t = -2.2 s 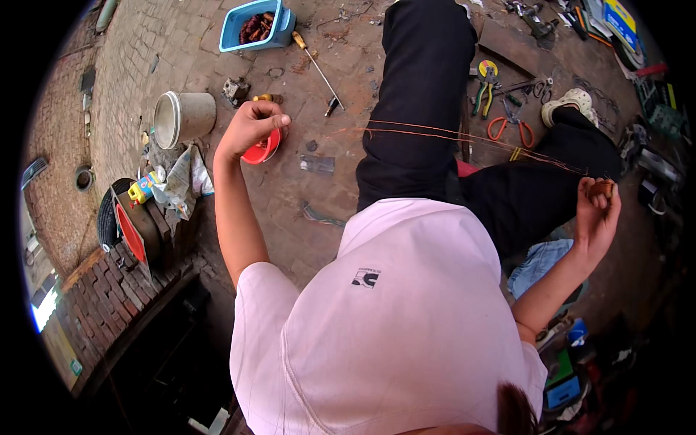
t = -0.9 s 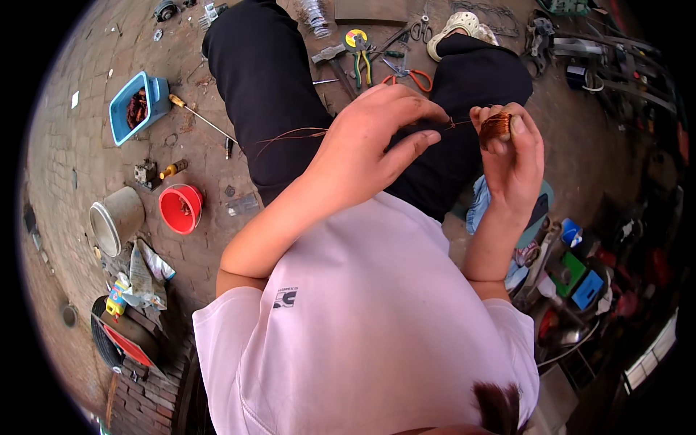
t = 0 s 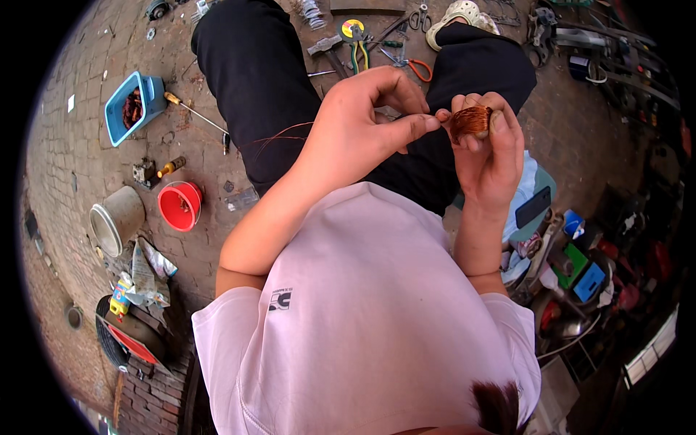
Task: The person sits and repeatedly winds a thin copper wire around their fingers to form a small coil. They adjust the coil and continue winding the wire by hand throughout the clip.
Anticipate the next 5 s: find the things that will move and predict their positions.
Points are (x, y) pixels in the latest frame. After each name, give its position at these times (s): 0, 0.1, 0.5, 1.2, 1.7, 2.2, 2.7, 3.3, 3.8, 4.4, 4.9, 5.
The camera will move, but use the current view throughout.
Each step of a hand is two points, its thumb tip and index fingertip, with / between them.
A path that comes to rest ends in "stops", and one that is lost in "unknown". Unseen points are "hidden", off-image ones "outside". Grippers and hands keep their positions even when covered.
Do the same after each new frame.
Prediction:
copper wire coil: (471, 121) (468, 121) (473, 123) (473, 134) (480, 132) (482, 126) (482, 133) (455, 180) (478, 134) (476, 100) (476, 90) (472, 87)
left hand: (427, 122)/(416, 116) (429, 120)/(412, 118) (438, 116)/(421, 118) (448, 117)/(441, 124) (440, 133)/(439, 131) (429, 129)/(430, 119) (420, 112)/(423, 98) (419, 113)/(421, 104) (418, 91)/(419, 99) (427, 82)/(427, 93) (428, 73)/(427, 81) (421, 69)/(420, 78)
right hand: (497, 113)/(474, 113) (495, 114)/(471, 111) (499, 109)/(480, 120) (502, 116)/(479, 129) (510, 118)/(490, 132) (513, 112)/(492, 116) (511, 115)/(493, 130) (474, 179)/(459, 179) (492, 129)/(480, 137) (484, 98)/(471, 99) (486, 83)/(473, 82) (482, 79)/(471, 77)

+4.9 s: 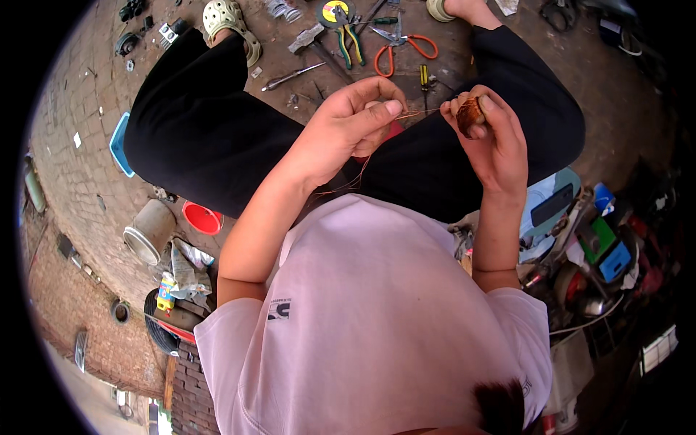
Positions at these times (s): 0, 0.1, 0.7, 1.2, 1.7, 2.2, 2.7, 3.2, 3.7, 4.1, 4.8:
copper wire coil: (470, 114) (466, 106) (467, 72) (445, 70) (440, 111) (396, 207) (422, 149) (377, 173) (390, 195) (390, 190) (432, 198)
left hand: (400, 104)/(403, 111) (393, 95)/(397, 103) (370, 102)/(370, 112) (397, 173)/(400, 164) (378, 211)/(378, 204) (328, 181)/(328, 171) (373, 177)/(375, 172) (372, 197)/(366, 189) (312, 198)/(315, 189) (298, 188)/(299, 184) (209, 218)/(206, 210)
right hand: (485, 98)/(468, 98) (482, 90)/(466, 89) (483, 64)/(479, 74) (460, 65)/(442, 61) (458, 102)/(440, 90) (393, 211)/(397, 198) (458, 138)/(433, 135) (375, 206)/(384, 169) (392, 196)/(404, 194) (391, 193)/(403, 194) (448, 174)/(456, 174)

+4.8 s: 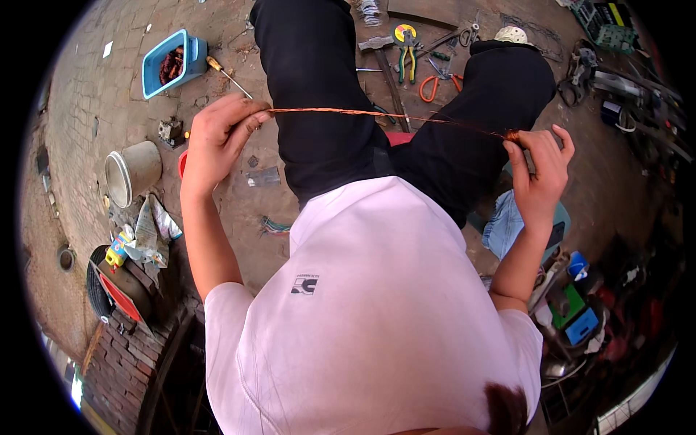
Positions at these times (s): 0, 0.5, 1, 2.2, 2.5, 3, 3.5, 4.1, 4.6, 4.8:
copper wire coil: (512, 136) (505, 122) (574, 138) (646, 205) (651, 186) (644, 179) (635, 178) (638, 179) (637, 171) (641, 168)
left hand: (265, 116)/(266, 108) (234, 101)/(235, 77) (221, 100)/(228, 92) (253, 80)/(252, 79) (172, 126)/(172, 129) (238, 141)/(234, 118) (338, 107)/(334, 101) (296, 87)/(300, 87) (267, 117)/(262, 109) (261, 108)/(249, 102)
right hand: (509, 141)/(516, 140) (512, 128)/(515, 124) (581, 145)/(584, 141) (649, 211)/(651, 217) (653, 196)/(656, 203) (642, 172)/(646, 178) (640, 184)/(645, 189) (641, 190)/(646, 195) (639, 181)/(645, 186) (639, 180)/(644, 185)

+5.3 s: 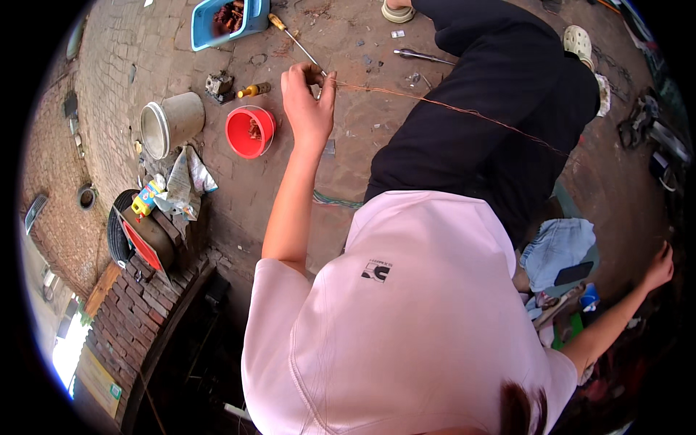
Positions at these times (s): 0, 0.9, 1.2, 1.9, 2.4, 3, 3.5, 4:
copper wire coil: (667, 247) (666, 243) (671, 248) (671, 251) (673, 251) (671, 260) (666, 265) hidden
left hand: (332, 76)/(318, 72) (284, 77)/(287, 84) (297, 89)/(295, 88) (242, 86)/(251, 92) (285, 101)/(276, 92) (298, 93)/(296, 87) (303, 94)/(292, 89) (515, 42)/(522, 12)

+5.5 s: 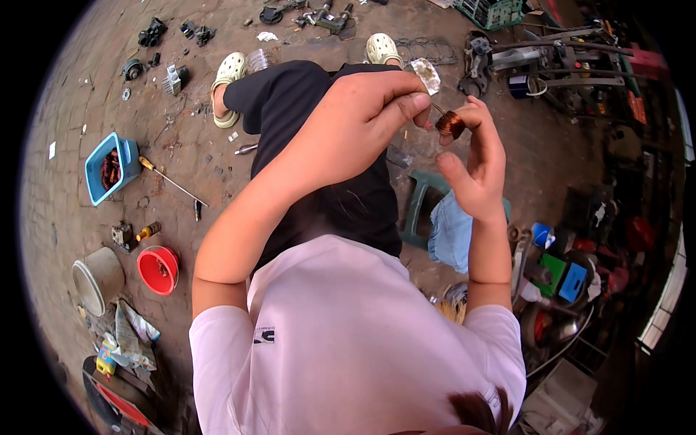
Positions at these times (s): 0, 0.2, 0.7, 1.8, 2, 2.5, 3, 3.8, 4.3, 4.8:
copper wire coil: (450, 124) (445, 87) (432, 123) (430, 101) (422, 94) (426, 113) (406, 107) (407, 119) (421, 107) (411, 122)
left hand: (426, 99)/(417, 114) (421, 108)/(415, 125) (409, 95)/(395, 110) (403, 115)/(397, 131) (402, 132)/(396, 135) (399, 118)/(397, 128) (395, 124)/(397, 130) (388, 103)/(385, 101) (402, 128)/(397, 136) (406, 115)/(401, 113)
right hand: (446, 159)/(445, 114) (509, 140)/(455, 75) (424, 140)/(428, 119) (458, 134)/(439, 90) (420, 136)/(423, 95) (449, 143)/(431, 102) (411, 138)/(407, 107) (411, 131)/(404, 116) (435, 114)/(425, 96) (413, 131)/(409, 112)

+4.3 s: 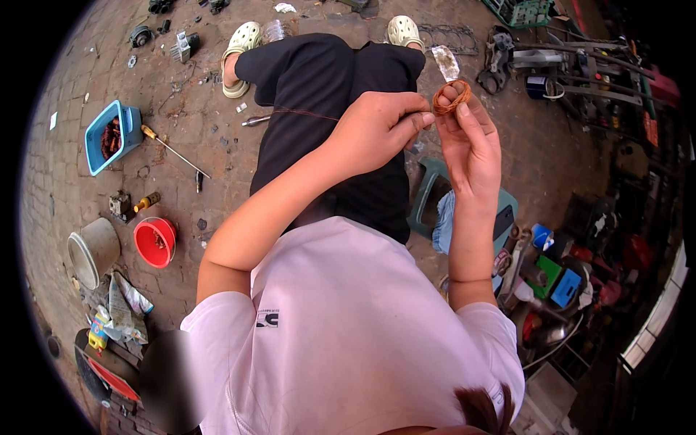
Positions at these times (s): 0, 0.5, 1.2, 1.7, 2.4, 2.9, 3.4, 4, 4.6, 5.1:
copper wire coil: (451, 97) (441, 111) (465, 89) (454, 138) (522, 142) (497, 140) (497, 143) (484, 143) (493, 167) (489, 170)
left hand: (429, 116)/(422, 123) (438, 104)/(432, 100) (429, 122)/(425, 121) (439, 103)/(425, 116) (327, 107)/(329, 119) (265, 107)/(270, 87) (390, 135)/(398, 117) (410, 130)/(413, 132) (413, 139)/(415, 140) (414, 126)/(420, 130)
right hand: (465, 107)/(456, 87) (441, 121)/(438, 100) (487, 103)/(476, 81) (475, 134)/(454, 123) (541, 140)/(530, 138) (516, 141)/(502, 132) (519, 143)/(501, 137) (507, 134)/(489, 130) (526, 164)/(500, 167) (518, 167)/(497, 172)

